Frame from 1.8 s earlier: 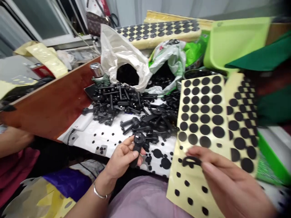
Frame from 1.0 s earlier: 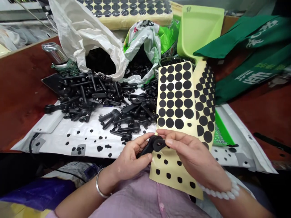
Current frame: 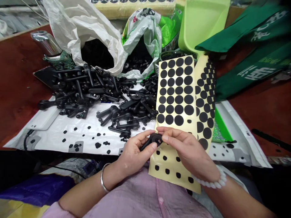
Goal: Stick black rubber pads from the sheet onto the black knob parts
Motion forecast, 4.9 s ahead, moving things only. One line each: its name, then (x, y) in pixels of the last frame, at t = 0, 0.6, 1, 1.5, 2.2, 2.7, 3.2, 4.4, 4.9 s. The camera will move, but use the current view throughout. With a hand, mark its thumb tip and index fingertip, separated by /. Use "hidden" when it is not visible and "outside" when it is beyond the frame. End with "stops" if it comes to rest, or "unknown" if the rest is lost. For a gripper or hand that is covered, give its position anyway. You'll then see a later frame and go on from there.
black plastic knob with lever: (152, 140) (151, 139) (152, 138) (150, 137) (118, 112) hidden hidden hidden hidden
round black rubber pad: (157, 139) (154, 138) (154, 137) (151, 136) hidden hidden hidden hidden hidden
yellow sheet of black pads: (176, 122) (176, 122) (176, 122) (176, 122) (176, 122) (176, 122) (175, 119) (180, 119) (178, 122)
left hand: (156, 145)/(157, 132) (154, 144)/(154, 132) (154, 138)/(153, 131) (150, 138)/(150, 129) (124, 113)/(122, 103) (163, 133)/(167, 120) (173, 141)/(171, 125) (173, 140)/(173, 127) (78, 113)/(76, 103)
right hand: (161, 135)/(159, 137) (159, 133)/(161, 140) (163, 133)/(164, 132) (158, 136)/(155, 131) (174, 137)/(169, 131) (186, 116)/(184, 114) (182, 116)/(181, 120) unknown

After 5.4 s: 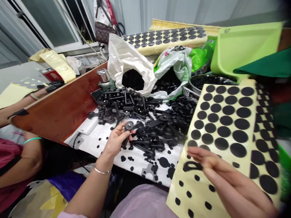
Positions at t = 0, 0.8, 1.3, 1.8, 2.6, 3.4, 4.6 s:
black plastic knob with lever: (127, 131) (174, 158) (176, 159) (177, 157) (178, 159) (159, 122) (159, 122)
round black rubber pad: hidden (186, 160) (184, 159) (182, 157) (181, 159) (164, 119) (164, 119)
left hand: (130, 130)/(129, 123) (180, 169)/(179, 146) (183, 170)/(184, 147) (180, 162)/(181, 147) (181, 162)/(181, 150) (160, 137)/(159, 123) (201, 182)/(196, 159)

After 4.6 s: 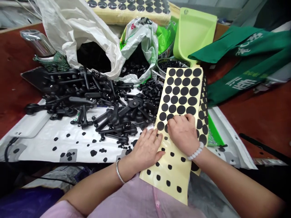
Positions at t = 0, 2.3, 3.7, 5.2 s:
black plastic knob with lever: hidden (97, 114) (143, 136) (146, 135)
round black rubber pad: (167, 128) hidden (153, 134) (152, 133)
left hand: (165, 152)/(162, 134) (102, 118)/(100, 117) (148, 144)/(145, 124) (151, 139)/(149, 125)

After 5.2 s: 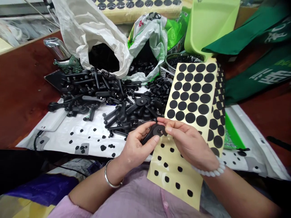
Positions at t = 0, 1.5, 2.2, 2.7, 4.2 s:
black plastic knob with lever: (153, 133) (156, 135) (129, 108) hidden hidden
round black rubber pad: (159, 131) (158, 134) (133, 107) hidden hidden
left hand: (159, 137)/(156, 123) (156, 135)/(157, 127) (136, 112)/(131, 100) (164, 140)/(167, 129) (171, 154)/(169, 139)
right hand: (165, 126)/(160, 123) (163, 126)/(165, 132) (168, 135)/(164, 133) (176, 120)/(175, 120) (174, 123)/(172, 127)

